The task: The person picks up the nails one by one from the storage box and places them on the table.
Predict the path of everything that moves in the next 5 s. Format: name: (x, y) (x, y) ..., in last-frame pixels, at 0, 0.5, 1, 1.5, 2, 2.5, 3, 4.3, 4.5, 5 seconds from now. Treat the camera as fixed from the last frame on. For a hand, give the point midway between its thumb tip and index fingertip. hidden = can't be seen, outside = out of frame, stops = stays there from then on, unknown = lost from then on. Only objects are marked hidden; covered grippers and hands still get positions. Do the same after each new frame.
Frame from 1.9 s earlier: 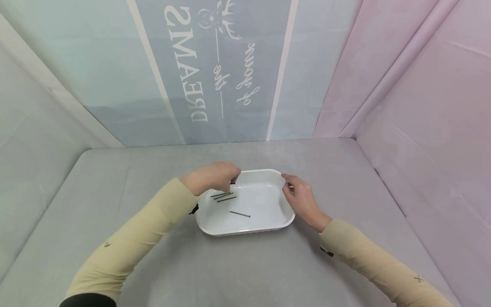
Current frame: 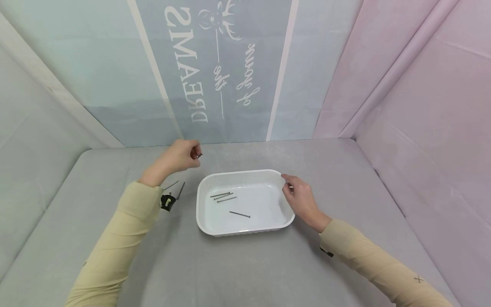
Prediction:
long dark metal nail: (199, 156) (184, 162) (178, 160) (171, 159) (166, 163) (163, 168) (160, 173) (157, 182) stops
left hand: (198, 159) (189, 158) (182, 155) (174, 156) (168, 159) (165, 164) (161, 170) (157, 182) (157, 182) (153, 178)

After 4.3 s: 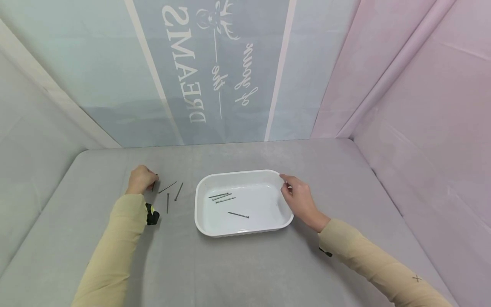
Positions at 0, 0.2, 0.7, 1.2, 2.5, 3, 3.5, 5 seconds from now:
left hand: (155, 183) (155, 183) (151, 178) (154, 173) (172, 161) (180, 159) (191, 157) (206, 180)

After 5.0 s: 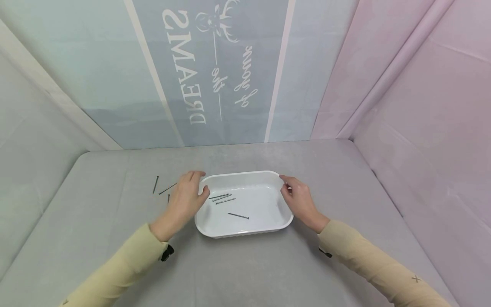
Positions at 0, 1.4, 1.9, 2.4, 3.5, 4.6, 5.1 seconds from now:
left hand: (207, 181) (204, 192) stops

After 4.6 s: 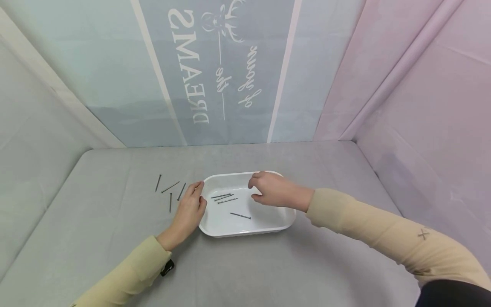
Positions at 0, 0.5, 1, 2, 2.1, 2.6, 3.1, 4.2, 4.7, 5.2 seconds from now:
long dark metal nail: (240, 216) (240, 216) (240, 216) (240, 216) (240, 216) (239, 215) (240, 215) (238, 212) (242, 207) (246, 201)
right hand: (255, 193) (249, 201) (245, 207) (241, 214) (240, 214) (243, 217) (241, 216) (243, 212) (246, 209) (252, 202)

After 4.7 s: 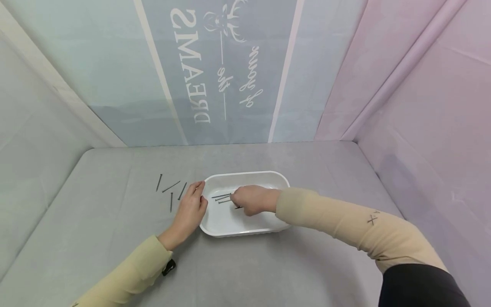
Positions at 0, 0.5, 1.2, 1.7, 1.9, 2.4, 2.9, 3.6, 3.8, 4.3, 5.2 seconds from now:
long dark metal nail: (242, 207) (247, 201) (252, 196) (257, 190) (259, 188) (267, 184) (275, 180) (291, 174) (292, 175) (295, 178) (300, 181)
right hand: (247, 209) (253, 202) (257, 197) (262, 191) (265, 189) (273, 186) (280, 181) (295, 175) (297, 176) (300, 179) (304, 182)

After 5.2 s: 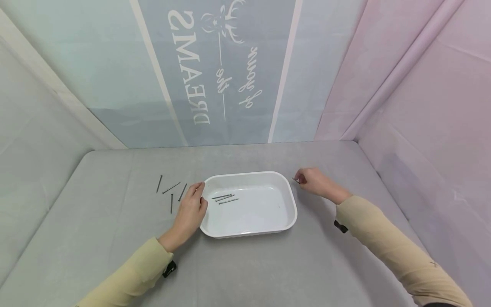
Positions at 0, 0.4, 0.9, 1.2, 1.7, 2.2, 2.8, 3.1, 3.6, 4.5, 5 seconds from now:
right hand: (304, 183) (306, 186) (308, 187) (307, 186) (302, 179) (296, 176) (287, 174) (280, 175) (269, 177) (250, 180) (242, 187)

